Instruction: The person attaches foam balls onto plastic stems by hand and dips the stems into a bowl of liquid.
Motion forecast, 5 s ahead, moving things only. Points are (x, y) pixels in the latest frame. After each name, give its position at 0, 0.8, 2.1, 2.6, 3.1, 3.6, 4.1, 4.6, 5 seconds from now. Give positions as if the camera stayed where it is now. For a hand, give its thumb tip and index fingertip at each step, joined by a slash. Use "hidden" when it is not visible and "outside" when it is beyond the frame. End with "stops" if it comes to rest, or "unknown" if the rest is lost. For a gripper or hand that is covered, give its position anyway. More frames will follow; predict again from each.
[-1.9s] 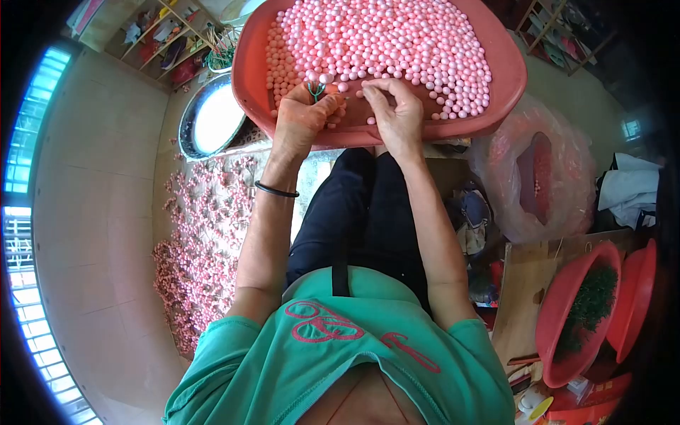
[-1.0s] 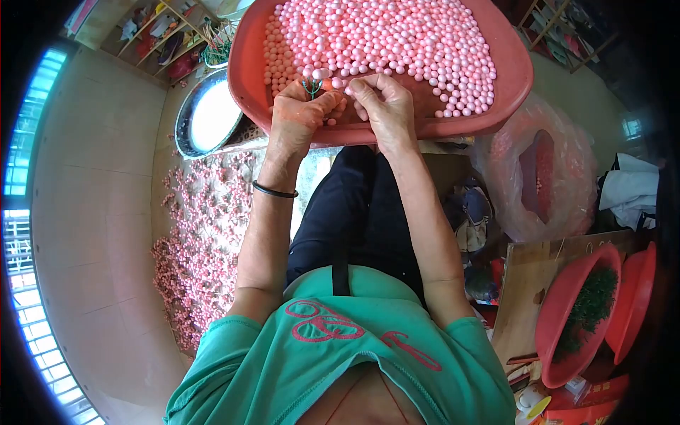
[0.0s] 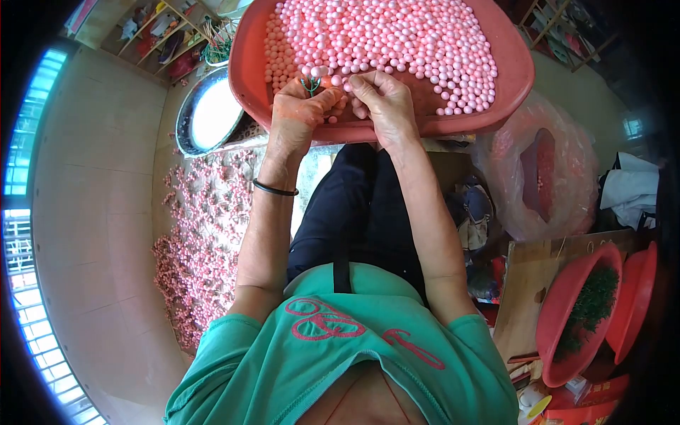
green stem with pink foam balls: (314, 82) (317, 84) (320, 79) (325, 81) (334, 84) (335, 86) (336, 88) (353, 81) (347, 83)
pink foam ball: hidden hidden (368, 78) (366, 75) (359, 84) (357, 87) hidden hidden hidden
left hand: (336, 88)/(333, 84) (338, 87)/(334, 84) (336, 84)/(340, 88) (344, 86)/(344, 92) (352, 93)/(349, 96) (354, 94)/(350, 98) (354, 91)/(350, 100) (353, 92)/(354, 88) (352, 93)/(348, 90)
right hand: (351, 77)/(349, 83) (352, 79)/(348, 87) (371, 83)/(379, 78) (368, 70)/(368, 74) (362, 78)/(361, 83) (360, 79)/(359, 85) (356, 81)/(356, 86) (368, 72)/(365, 77) (364, 74)/(360, 80)

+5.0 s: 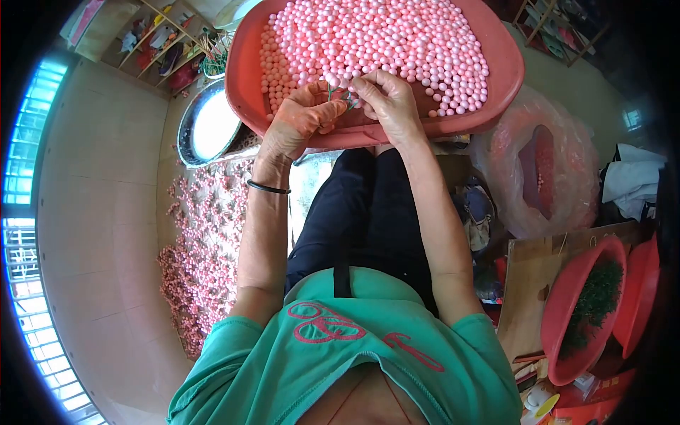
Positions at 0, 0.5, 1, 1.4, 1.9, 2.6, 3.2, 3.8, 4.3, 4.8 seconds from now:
green stem with pink foam balls: (338, 90) (322, 95) (320, 92) (320, 90) (323, 94) (311, 89) stops
left hand: (343, 100)/(340, 97) (346, 105)/(343, 107) (342, 99)/(343, 105) (337, 93)/(337, 96) (346, 100)/(341, 103) (330, 92)/(327, 91) (328, 91)/(322, 88) (333, 92)/(328, 91) (335, 93)/(328, 90) (331, 96)/(322, 86)
right hand: (355, 81)/(351, 87) (324, 72)/(325, 81) (357, 81)/(368, 79) (352, 78)/(358, 81) (346, 88)/(352, 90) (356, 80)/(355, 86) (337, 79)/(346, 83) (344, 90)/(347, 92) stops

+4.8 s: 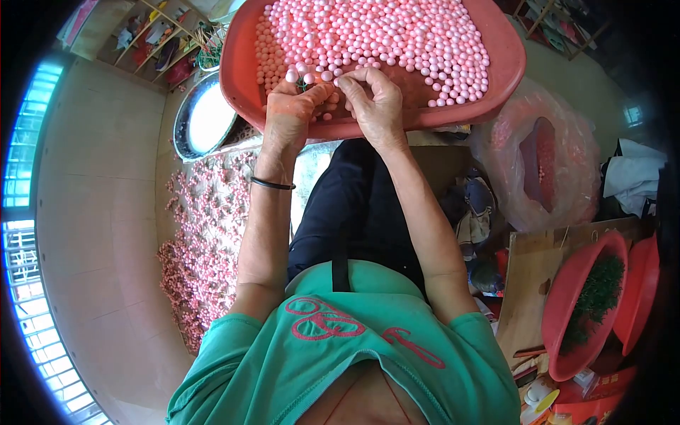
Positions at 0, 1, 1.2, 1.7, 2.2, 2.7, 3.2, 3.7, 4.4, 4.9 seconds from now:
green stem with pink foam balls: (307, 82) (311, 76) (309, 77) (312, 79) (318, 81) (320, 83) (318, 85) (368, 170) (436, 177) (346, 180)
left hand: (328, 85)/(318, 75) (319, 77)/(328, 79) (319, 80)/(325, 80) (323, 80)/(325, 85) (331, 79)/(337, 92) (337, 89)/(336, 93) (350, 99)/(352, 85) (335, 92)/(346, 79) (308, 98)/(333, 86) (248, 170)/(284, 140)
right hand: (340, 80)/(342, 83) (349, 75)/(346, 76) (340, 79)/(340, 75) (338, 76)/(338, 77) (349, 73)/(347, 81) (341, 79)/(344, 86) (361, 72)/(358, 76) (425, 154)/(422, 165) (428, 156)/(424, 163) (303, 168)/(303, 177)

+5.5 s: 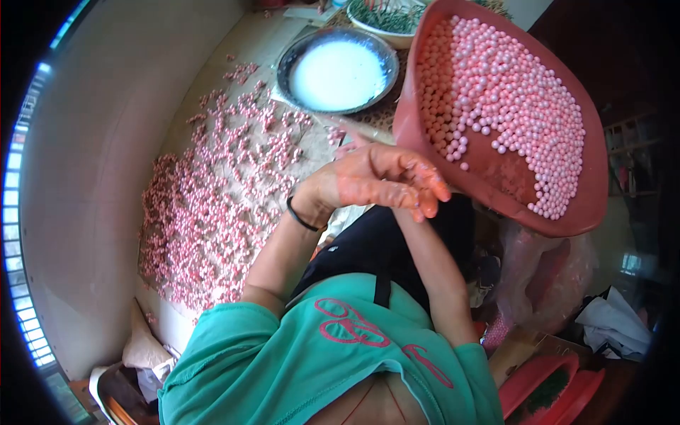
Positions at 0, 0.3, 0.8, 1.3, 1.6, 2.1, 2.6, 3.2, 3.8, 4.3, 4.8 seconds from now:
bare green branched plastic stem: hidden hidden hidden hidden hidden hidden hidden hidden (382, 3) (376, 16) (347, 52)
left hand: (416, 204)/(440, 192) (412, 171)/(429, 160) (372, 25)/(366, 20) (388, 19)/(385, 19) (386, 10)/(381, 6) (387, 15)/(388, 16) (376, 16)/(369, 16) (382, 23)/(378, 24) (373, 25)/(369, 25) (365, 22)/(364, 20) (352, 42)/(348, 42)
right hand: (349, 158)/(349, 157) (363, 167)/(362, 165) (375, 179)/(372, 177) (376, 180)/(374, 177) (375, 182)/(374, 179) (377, 182)/(375, 180) (378, 183)/(377, 182) stops

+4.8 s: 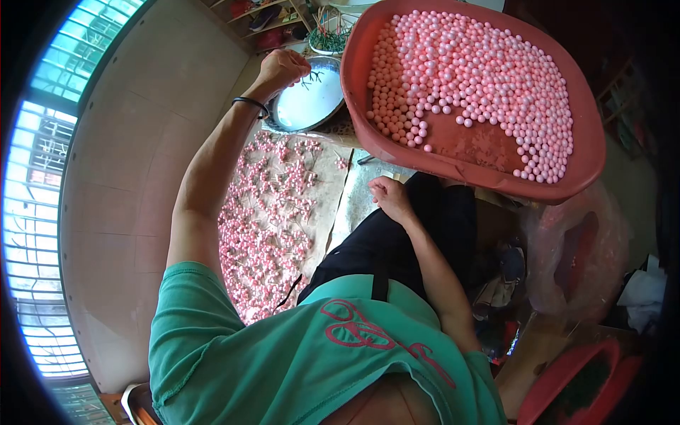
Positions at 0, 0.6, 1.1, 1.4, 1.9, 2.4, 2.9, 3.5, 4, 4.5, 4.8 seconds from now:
bare green branched plastic stem: (308, 79) (310, 89) (311, 93) (311, 98) (307, 97) (304, 101) (301, 106) stops
left hand: (309, 69)/(307, 70) (304, 78)/(303, 78) (307, 81)/(306, 83) (308, 86)/(307, 86) (302, 92)/(303, 89) (298, 94)/(300, 92) (299, 100)/(300, 98) (299, 98)/(301, 96) (291, 103)/(291, 100) (295, 102)/(294, 100) (300, 105)/(297, 103)

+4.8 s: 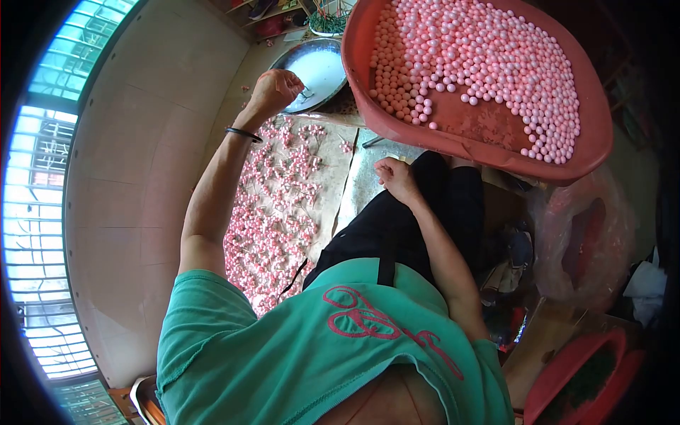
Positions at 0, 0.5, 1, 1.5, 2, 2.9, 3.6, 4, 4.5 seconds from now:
bare green branched plastic stem: (302, 90) (299, 91) (294, 84) (289, 86) (298, 69) (308, 95) (315, 87) (301, 90) (290, 95)
left hand: (302, 86)/(299, 84) (293, 82)/(294, 82) (287, 77)/(290, 76) (285, 82)/(288, 79) (277, 67)/(291, 71) (295, 110)/(304, 100) (276, 114)/(282, 103) (280, 136)/(290, 131) (278, 119)/(297, 116)
right hand: (377, 170)/(377, 168) (377, 170)/(377, 169) (377, 170)/(377, 169) (378, 170)/(377, 168) (363, 174)/(362, 177) (306, 127)/(306, 141) (305, 116)/(307, 121) (307, 118)/(308, 125) (306, 122)/(306, 130)

